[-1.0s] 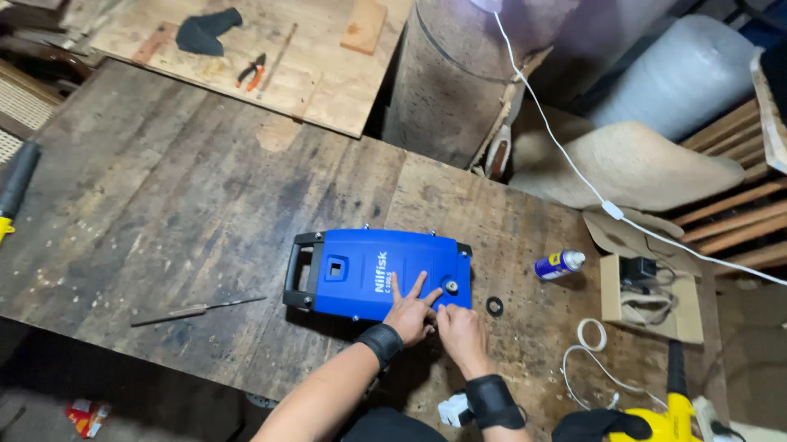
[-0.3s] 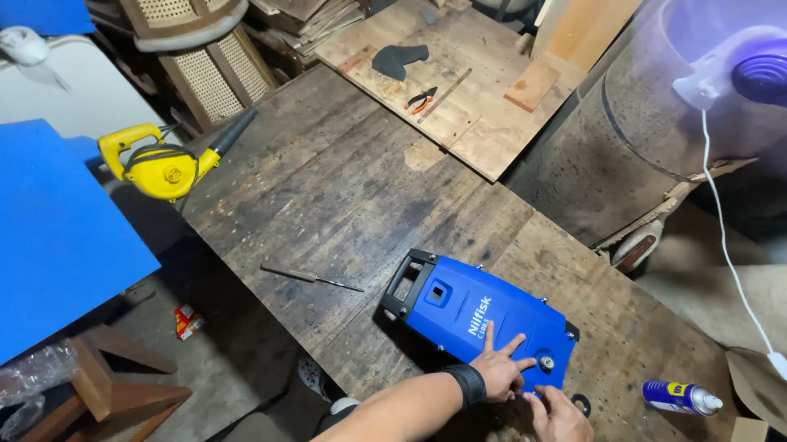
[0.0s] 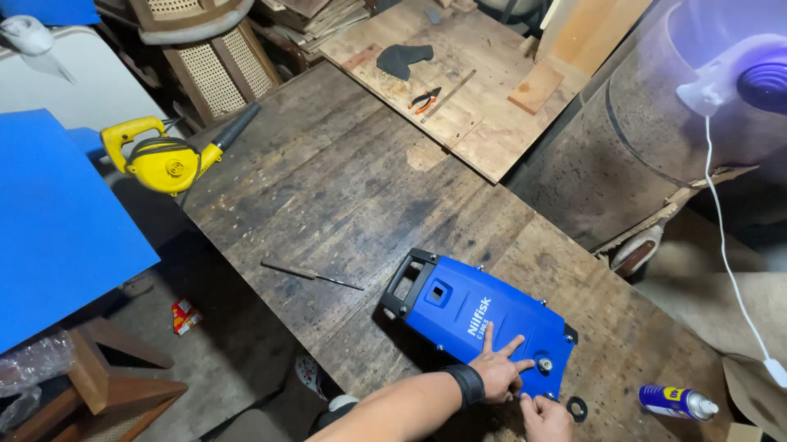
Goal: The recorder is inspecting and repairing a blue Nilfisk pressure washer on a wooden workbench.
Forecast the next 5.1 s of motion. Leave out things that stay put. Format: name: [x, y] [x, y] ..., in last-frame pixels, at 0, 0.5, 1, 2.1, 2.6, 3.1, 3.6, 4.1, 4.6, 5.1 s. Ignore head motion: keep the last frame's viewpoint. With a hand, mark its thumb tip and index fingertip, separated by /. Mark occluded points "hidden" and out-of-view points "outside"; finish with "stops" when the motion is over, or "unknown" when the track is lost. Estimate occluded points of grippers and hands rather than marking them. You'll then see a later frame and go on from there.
left hand: [506, 402]/[512, 399] [507, 401]/[513, 399] [505, 399]/[515, 395] [507, 398]/[514, 396] [503, 405]/[506, 399] [497, 395]/[500, 397] [500, 396]/[502, 396] [500, 397]/[505, 395] [500, 405]/[504, 391] [478, 396]/[503, 382]
right hand: [525, 396]/[535, 413] [522, 419]/[524, 399] [527, 384]/[535, 400] [527, 394]/[529, 402] [613, 436]/[577, 403] outside/[620, 413] [573, 396]/[571, 404] [517, 411]/[519, 393] [511, 405]/[520, 398] [520, 397]/[520, 395]

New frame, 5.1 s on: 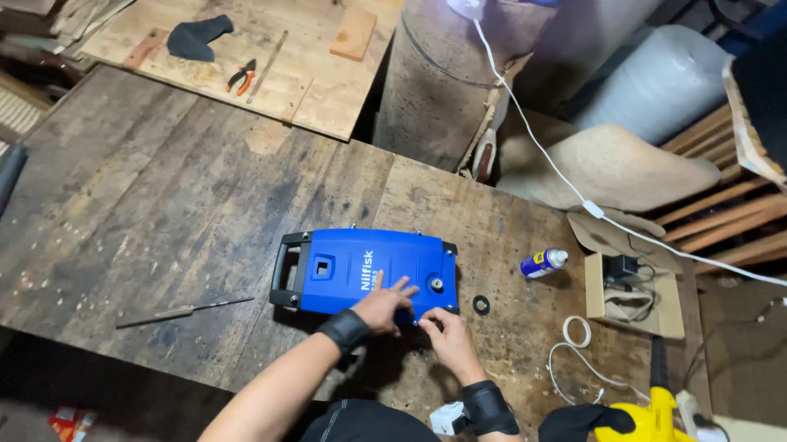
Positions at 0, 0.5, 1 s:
left hand: [394, 337]/[409, 314] [364, 318]/[373, 300] [337, 318]/[342, 312]
right hand: [423, 320]/[424, 318] [402, 319]/[397, 308] [356, 307]/[360, 303]

